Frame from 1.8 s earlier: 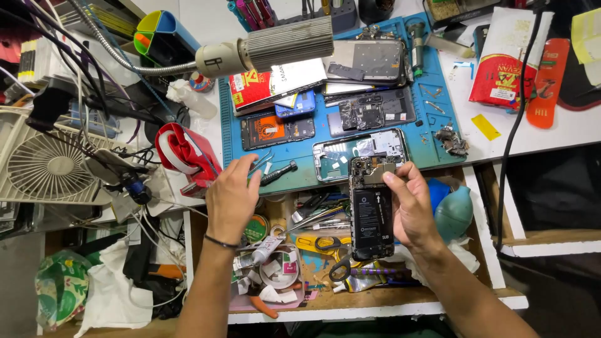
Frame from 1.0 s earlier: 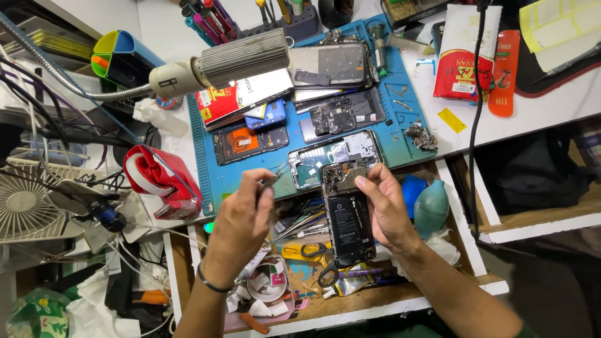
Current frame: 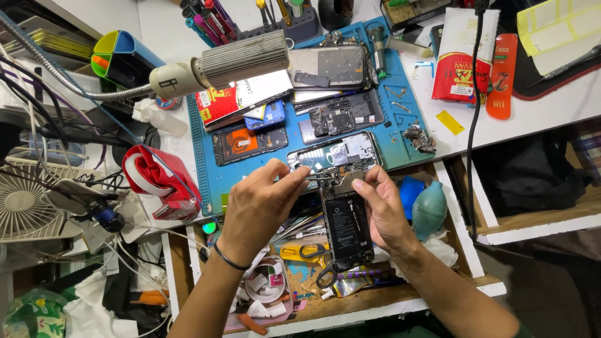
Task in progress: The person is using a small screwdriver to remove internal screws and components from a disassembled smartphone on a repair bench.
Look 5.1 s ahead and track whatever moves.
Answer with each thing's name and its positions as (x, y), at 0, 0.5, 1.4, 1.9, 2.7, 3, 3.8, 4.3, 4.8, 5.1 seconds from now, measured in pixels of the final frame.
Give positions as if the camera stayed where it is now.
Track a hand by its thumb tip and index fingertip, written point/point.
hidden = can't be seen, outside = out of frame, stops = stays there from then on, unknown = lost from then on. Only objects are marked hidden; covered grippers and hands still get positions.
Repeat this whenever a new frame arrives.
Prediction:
silver curved tweezers: (311, 176) (310, 176) (311, 176) (310, 177) (309, 175) (306, 177) (305, 182) (304, 183) (288, 170) (291, 174)
left hand: (302, 180)/(308, 174) (303, 178)/(306, 175) (304, 180)/(307, 174) (303, 181)/(306, 176) (302, 176)/(302, 175) (301, 180)/(299, 179) (301, 184)/(292, 184) (300, 184)/(286, 186) (282, 163)/(280, 177) (286, 169)/(282, 179)
right hand: (354, 181)/(366, 186) (358, 181)/(369, 184) (356, 183)/(367, 186) (355, 182)/(367, 185) (355, 183)/(366, 186) (354, 183)/(365, 186) (353, 185)/(363, 189) (353, 185)/(362, 189) (347, 189)/(357, 190) (343, 191)/(354, 193)

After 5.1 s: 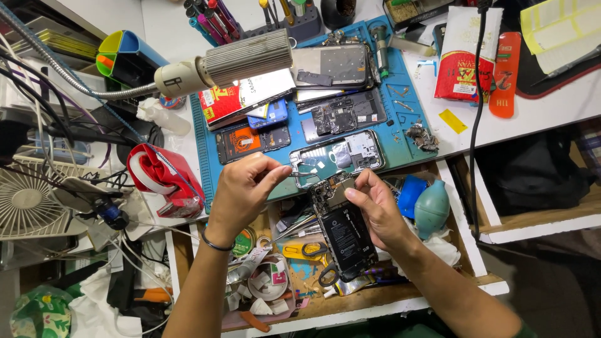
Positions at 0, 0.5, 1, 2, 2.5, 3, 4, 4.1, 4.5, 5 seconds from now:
opened smartphone with exposed black battery: (344, 225) (343, 225) (344, 226) (343, 226) (345, 225) (351, 219) (343, 225) (345, 222) (347, 219) (368, 194)
silver curved tweezers: (293, 173) (304, 189) (304, 191) (302, 190) (280, 186) (238, 169) (252, 181) stops
left hand: (288, 167)/(284, 178) (297, 189)/(287, 192) (300, 194)/(288, 196) (295, 194)/(287, 193) (271, 192)/(268, 188) (223, 182)/(231, 171) outside outside outside (263, 71)/(253, 70)
right hand: (345, 190)/(356, 192) (345, 188)/(355, 190) (344, 189)/(355, 191) (345, 190)/(356, 191) (347, 189)/(358, 191) (356, 185)/(367, 187) (347, 191)/(359, 193) (348, 190)/(361, 192) (350, 187)/(363, 190) (378, 161)/(389, 163)

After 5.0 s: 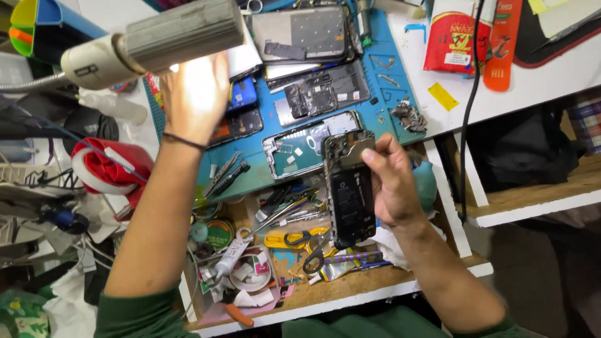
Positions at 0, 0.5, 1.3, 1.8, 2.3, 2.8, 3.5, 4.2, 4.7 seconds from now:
opened smartphone with exposed black battery: (350, 190) (339, 203) (332, 212) (333, 215) (332, 216) (339, 210) stops
dark metal tweezers: hidden (276, 201) (266, 215) (268, 202) (262, 198) (236, 208) (244, 205) (229, 212) hidden
left hand: (221, 46)/(210, 44) (277, 220)/(279, 214) (250, 242)/(246, 218) (247, 213)/(257, 202) (248, 207)/(248, 197) (235, 222)/(229, 212) (239, 220)/(239, 191) (238, 214)/(238, 193) (229, 214)/(240, 216)
right hand: (361, 153)/(374, 154) (350, 165)/(364, 163) (339, 175)/(356, 174) (340, 176)/(354, 176) (339, 178)/(352, 176) (348, 173)/(363, 170) (342, 174)/(354, 175) stops

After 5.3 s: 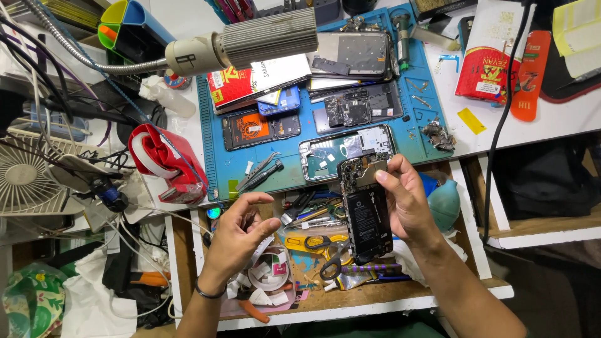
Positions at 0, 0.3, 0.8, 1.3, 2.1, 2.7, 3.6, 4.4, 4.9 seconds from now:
opened smartphone with exposed black battery: (365, 209) (365, 209) (366, 209) (365, 209) (351, 217) stops
dark metal tweezers: hidden hidden (307, 321) (347, 320) (299, 228) (298, 234) stops
left hand: (278, 222)/(273, 202) (264, 214)/(265, 225) (260, 249)/(291, 275) (353, 317)/(364, 312) (334, 229)/(315, 240) (331, 231)/(312, 246) (332, 233)/(314, 247) (331, 231)/(314, 246) (332, 231)/(313, 242)
right hand: (379, 174)/(387, 177) (378, 173)/(392, 172) (380, 173)/(393, 171) (378, 174)/(387, 176) (360, 182)/(371, 185) (358, 185)/(371, 194) (363, 184)/(371, 197) (361, 186)/(368, 186) (360, 183)/(367, 185)

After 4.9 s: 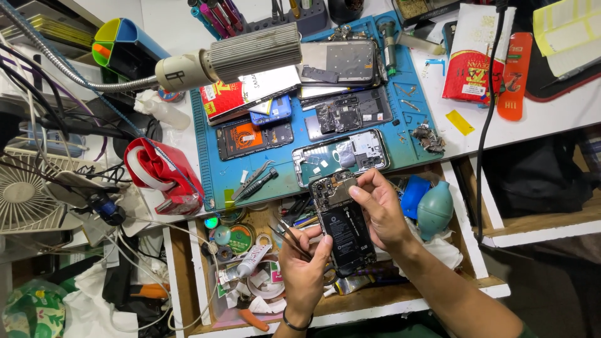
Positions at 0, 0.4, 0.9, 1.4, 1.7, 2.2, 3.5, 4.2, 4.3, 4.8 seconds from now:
dark metal tweezers: (291, 240) (292, 240) (285, 218) (292, 198) stops
left hand: (326, 238)/(308, 249) (326, 238)/(308, 251) (280, 232)/(277, 212) (282, 208)/(284, 194) (285, 205)/(284, 195) (283, 203)/(286, 198) (289, 201)/(287, 198) (280, 196)/(281, 193) (280, 196)/(281, 193) (284, 197)/(282, 197)

